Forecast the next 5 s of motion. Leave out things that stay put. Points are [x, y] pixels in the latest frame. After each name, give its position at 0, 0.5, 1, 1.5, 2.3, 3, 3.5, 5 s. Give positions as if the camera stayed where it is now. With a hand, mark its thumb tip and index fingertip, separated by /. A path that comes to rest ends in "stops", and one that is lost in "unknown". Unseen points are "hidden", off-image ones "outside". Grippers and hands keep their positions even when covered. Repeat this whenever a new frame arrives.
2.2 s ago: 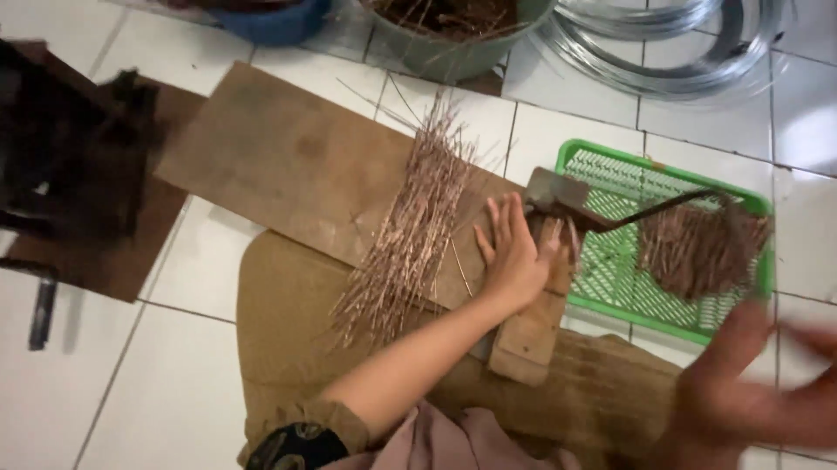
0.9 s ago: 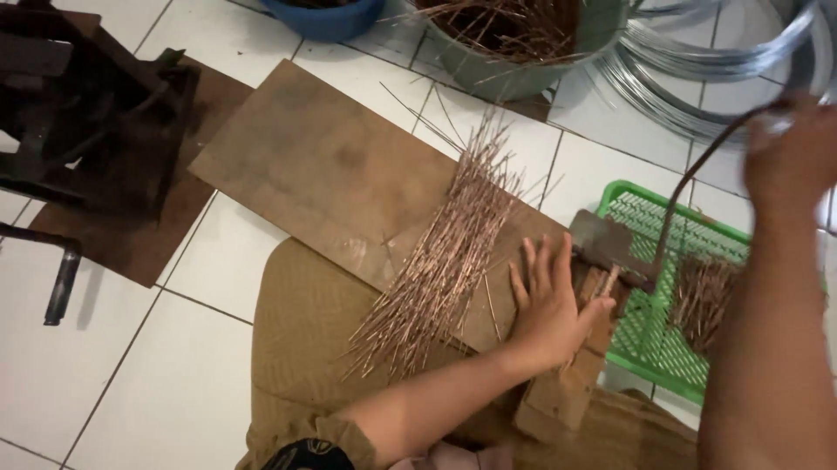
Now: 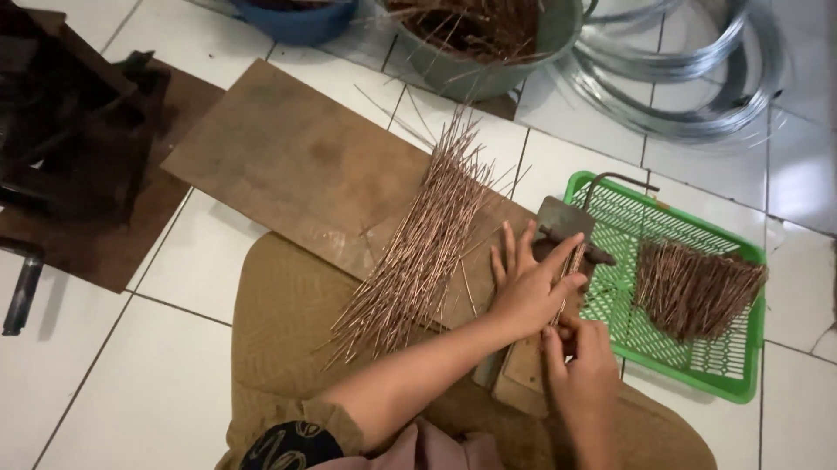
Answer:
small bunch of folded copper wires: [568, 285] [586, 283] [665, 204] [574, 241] hidden hidden hidden hidden
left hand: [583, 274]/[582, 233] [589, 276]/[573, 223] [609, 335]/[611, 247] [592, 322]/[619, 277] [452, 238]/[432, 204] [427, 233]/[422, 231] [428, 234]/[429, 226] [581, 211]/[581, 199]
right hand: [551, 332]/[560, 329] [585, 319]/[578, 313] [645, 237]/[638, 230] [568, 257]/[564, 263] [640, 236]/[635, 230] [447, 268]/[462, 270] [456, 262]/[461, 266] [560, 292]/[542, 275]

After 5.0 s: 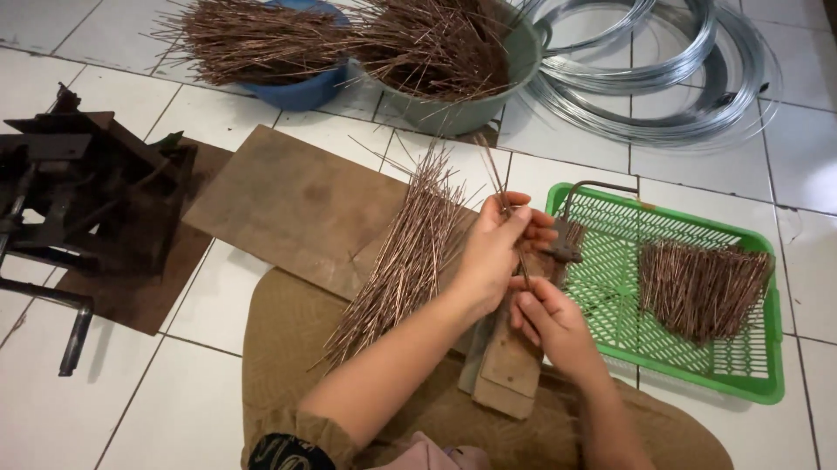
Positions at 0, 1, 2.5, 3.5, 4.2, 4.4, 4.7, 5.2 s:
small bunch of straight copper wires: [510, 228] [579, 230] [575, 157] [545, 231] stops
left hand: [525, 212]/[524, 202] [586, 261]/[599, 223] [589, 150]/[591, 156] [562, 215]/[557, 213] [562, 220]/[557, 223] [560, 219]/[555, 220] [564, 220]/[555, 218] [545, 275]/[508, 220]
right hand: [527, 292]/[509, 279] [547, 298]/[543, 298] [552, 203]/[549, 205] [561, 192]/[559, 189] [556, 192]/[555, 190] stops

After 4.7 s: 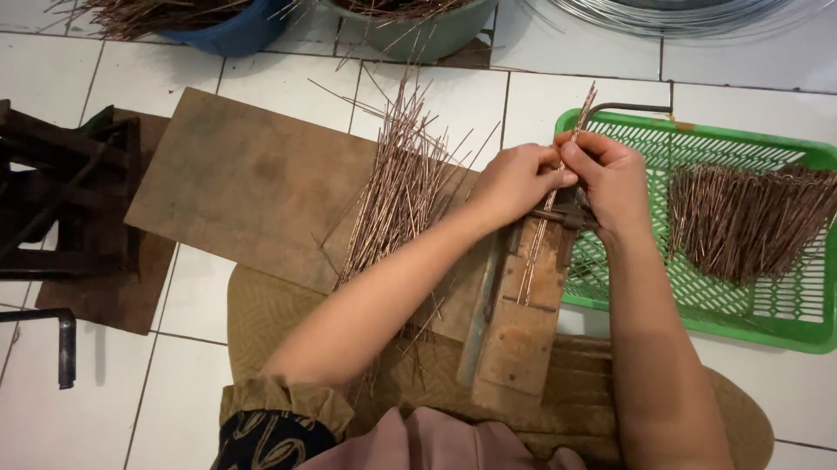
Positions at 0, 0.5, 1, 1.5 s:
bent metal lever handle of wire bender: [598, 110] [598, 110] [596, 114] [623, 81]
left hand: [574, 179]/[562, 176] [549, 266]/[499, 192] [537, 263]/[490, 207] [535, 262]/[489, 208]
right hand: [563, 144]/[563, 135] [559, 146]/[561, 136] [580, 131]/[615, 106] outside/[691, 3]

